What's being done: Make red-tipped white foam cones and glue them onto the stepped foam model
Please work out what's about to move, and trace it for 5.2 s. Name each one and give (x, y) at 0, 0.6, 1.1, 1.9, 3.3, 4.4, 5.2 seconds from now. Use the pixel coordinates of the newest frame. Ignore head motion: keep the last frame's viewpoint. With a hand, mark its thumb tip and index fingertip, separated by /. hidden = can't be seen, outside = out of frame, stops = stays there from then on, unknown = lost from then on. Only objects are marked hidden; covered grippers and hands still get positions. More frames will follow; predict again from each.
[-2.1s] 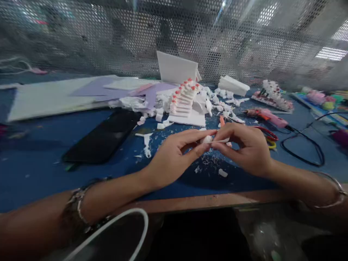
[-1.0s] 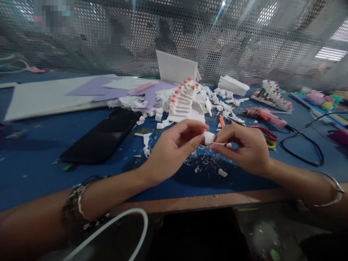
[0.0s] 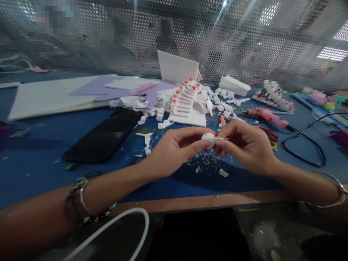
small white foam piece: (209, 138) (209, 136) (211, 136) (208, 139) (204, 138) (196, 127) (197, 128)
pink hot glue gun: (269, 117) (269, 117) (269, 117) (269, 117) hidden (235, 99) (230, 102)
left hand: (213, 144)/(217, 137) (211, 140)/(216, 125) (210, 143)/(216, 132) (209, 144)/(211, 138) (200, 142)/(203, 139) (189, 130)/(194, 129) (190, 133)/(195, 132)
right hand: (216, 146)/(219, 144) (214, 142)/(223, 143) (210, 150)/(221, 145) (215, 140)/(214, 141) unknown

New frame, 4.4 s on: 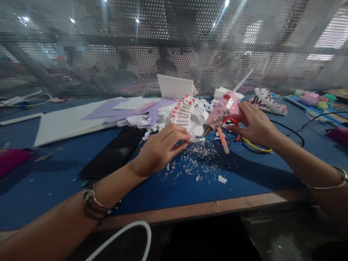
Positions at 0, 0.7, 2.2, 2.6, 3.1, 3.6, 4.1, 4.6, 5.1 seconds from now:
small white foam piece: (192, 138) (193, 140) (197, 146) (198, 147) (202, 149) stops
pink hot glue gun: (224, 111) (220, 114) (255, 116) (256, 121) stops
left hand: (186, 142)/(190, 140) (187, 145)/(191, 143) (191, 150)/(193, 148) (199, 151)/(197, 149) (204, 154)/(199, 151) (204, 154)/(202, 152) (200, 153)/(204, 143) (200, 155)/(206, 149) (199, 154)/(204, 147)
right hand: (225, 127)/(233, 115) (224, 127)/(227, 115) (249, 118)/(261, 118) (209, 156)/(208, 148) (211, 152)/(211, 152) (209, 148)/(211, 150) (206, 150)/(211, 150) (204, 152)/(210, 147) (205, 153)/(204, 148)

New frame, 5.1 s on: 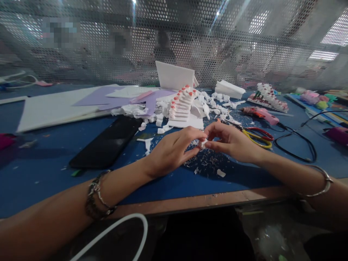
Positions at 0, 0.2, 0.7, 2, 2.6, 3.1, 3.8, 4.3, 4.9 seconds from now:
small white foam piece: (203, 144) (204, 144) (204, 144) (203, 144) (206, 135) (204, 141) (204, 142) (202, 140) (200, 132)
left hand: (199, 147)/(205, 140) (199, 148)/(204, 140) (201, 150)/(205, 138) (200, 148)/(204, 135) (204, 154)/(203, 127) (206, 146)/(202, 139) (197, 132)/(196, 137) (206, 145)/(202, 140) (200, 134)/(197, 131)
right hand: (205, 146)/(204, 141) (204, 146)/(204, 142) (205, 147)/(209, 143) (204, 146)/(209, 143) (206, 138)/(212, 136) (204, 142)/(209, 139) (205, 144)/(208, 140) (205, 143)/(206, 142) (221, 134)/(222, 130)

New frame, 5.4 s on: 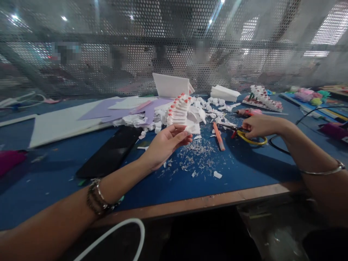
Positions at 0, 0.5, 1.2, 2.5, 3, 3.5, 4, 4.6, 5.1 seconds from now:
small white foam piece: (188, 135) (188, 128) (187, 132) (189, 133) (193, 140) (195, 162) (198, 159) (197, 164) (196, 160)
red and yellow scissors: (245, 133) (226, 119) (211, 144) (210, 142) (235, 135) (229, 138) stops
orange-red marker pen: (219, 136) (219, 136) (219, 136) (219, 136) (219, 136) (219, 136) (216, 137) (223, 130) (227, 129)
left hand: (188, 132)/(185, 130) (186, 128)/(185, 129) (188, 130)/(187, 133) (190, 133)/(189, 135) (194, 140)/(196, 140) (196, 172)/(203, 156) (199, 162)/(202, 156) (196, 168)/(202, 164) (197, 164)/(198, 160)
right hand: (248, 134)/(252, 133) (223, 124)/(231, 124) (203, 151)/(212, 137) (208, 142)/(219, 142) (232, 130)/(241, 134) (233, 127)/(240, 128) (223, 132)/(215, 133) (224, 131)/(221, 129) (222, 129)/(217, 125)

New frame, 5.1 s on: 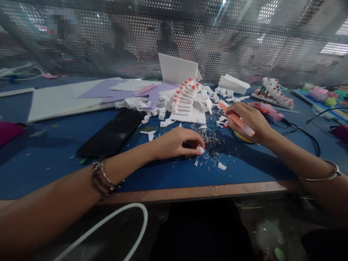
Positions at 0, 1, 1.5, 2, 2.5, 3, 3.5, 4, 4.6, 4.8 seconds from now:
orange-red marker pen: (237, 120) (257, 121) (243, 132) (228, 123) (227, 122) (227, 124) (228, 127) (229, 127) (229, 125) (229, 122)
right hand: (230, 121)/(225, 116) (232, 115)/(235, 118) (210, 145)/(216, 143) (200, 142)/(211, 141) (203, 141)/(211, 142) (199, 143)/(209, 143) (199, 145)/(209, 145) (198, 144)/(207, 144) (201, 141)/(210, 141) (201, 143)/(211, 144)

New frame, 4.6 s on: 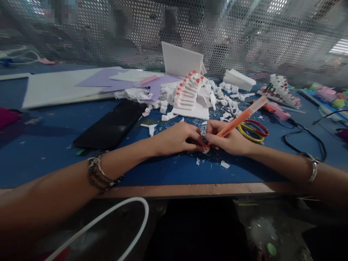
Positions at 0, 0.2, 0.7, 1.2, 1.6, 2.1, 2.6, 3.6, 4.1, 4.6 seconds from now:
orange-red marker pen: (238, 121) (238, 118) (239, 117) (241, 122) (241, 121) (244, 126) (243, 124) (236, 119) (243, 124) (240, 129)
right hand: (205, 137)/(214, 138) (205, 139)/(215, 140) (207, 140)/(217, 140) (206, 141)/(216, 142) (207, 143)/(218, 144) (205, 144)/(215, 145) (203, 140)/(212, 141) (208, 141)/(217, 143) (206, 145)/(214, 147) (206, 148)/(215, 150)

